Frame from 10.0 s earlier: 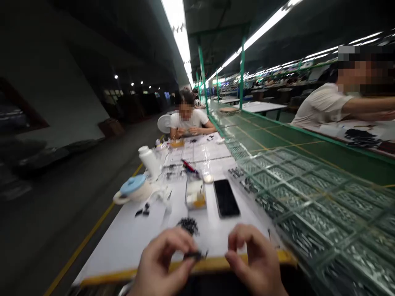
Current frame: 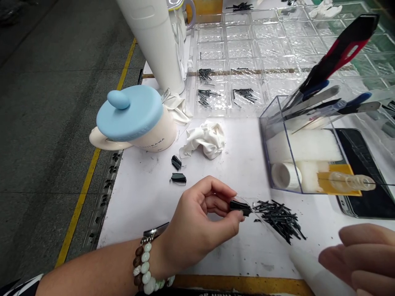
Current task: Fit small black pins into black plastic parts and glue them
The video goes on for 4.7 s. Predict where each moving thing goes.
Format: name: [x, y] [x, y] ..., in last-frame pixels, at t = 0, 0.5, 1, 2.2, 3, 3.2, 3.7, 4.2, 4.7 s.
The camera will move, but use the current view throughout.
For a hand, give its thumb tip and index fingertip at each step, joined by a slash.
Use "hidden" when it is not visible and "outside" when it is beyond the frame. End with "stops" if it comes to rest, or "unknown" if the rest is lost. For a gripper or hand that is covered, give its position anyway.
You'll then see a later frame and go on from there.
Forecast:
small white glue bottle: hidden hidden [391, 256] [235, 171] stops
black plastic part with metal hook: [239, 207] [240, 207] [249, 232] outside outside outside [261, 273] [263, 279] outside
small black pin: hidden hidden hidden hidden hidden hidden [305, 293] [291, 291] outside
left hand: [244, 214]/[232, 199] [245, 215]/[232, 200] [258, 248]/[242, 226] outside outside outside/[269, 290] outside/[263, 261] outside/[260, 274] outside

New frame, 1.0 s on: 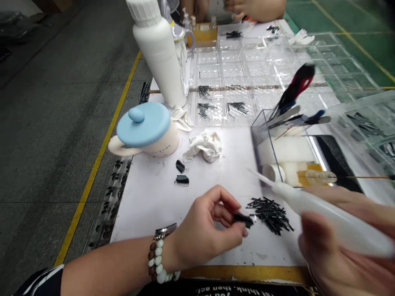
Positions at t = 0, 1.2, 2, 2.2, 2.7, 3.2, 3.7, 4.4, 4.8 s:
small white glue bottle: [330, 219] [231, 171] stops
black plastic part with metal hook: [243, 220] outside [254, 279] [257, 276] [253, 251] [254, 254] outside [260, 293] [257, 265]
small black pin: hidden hidden hidden hidden [289, 266] [277, 264] outside outside [312, 290]
left hand: [250, 232]/[237, 215] outside/[267, 294] outside/[260, 275] outside/[261, 269] [271, 274]/[254, 243] [272, 278]/[251, 251] outside outside [280, 288]/[261, 266]
right hand: [287, 213]/[301, 213] [275, 225]/[264, 222] [274, 232]/[274, 235] [303, 245]/[300, 250] [299, 265]/[307, 265] [284, 269]/[297, 281] outside [290, 295]/outside [317, 284]/outside

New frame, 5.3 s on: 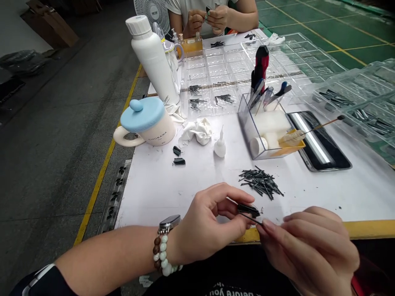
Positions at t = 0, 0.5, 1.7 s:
black plastic part with metal hook: [248, 210] [248, 211] [254, 223]
small black pin: [252, 219] [255, 217] [263, 225]
left hand: [251, 221]/[251, 202] [251, 222]/[241, 206] [252, 230]/[257, 232]
right hand: [262, 221]/[264, 230] [257, 218]/[260, 219] [265, 227]/[257, 222]

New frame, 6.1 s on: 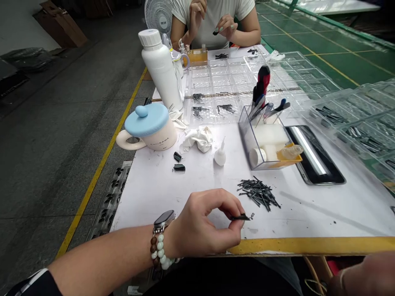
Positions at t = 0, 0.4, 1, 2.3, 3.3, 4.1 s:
black plastic part with metal hook: [241, 218] [241, 218] [252, 222] [254, 229] [251, 229] [247, 228]
left hand: [240, 224]/[240, 222] [239, 223]/[243, 225] [246, 227]/[251, 228] [254, 238]/[256, 231] [244, 232]/[254, 229] [245, 232]/[251, 235]

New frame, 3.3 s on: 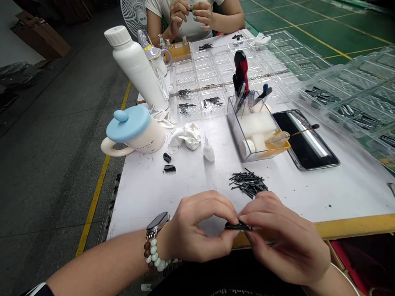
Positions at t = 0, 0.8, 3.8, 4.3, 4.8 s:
right hand: [253, 229]/[243, 223] [248, 227]/[239, 225] outside unknown

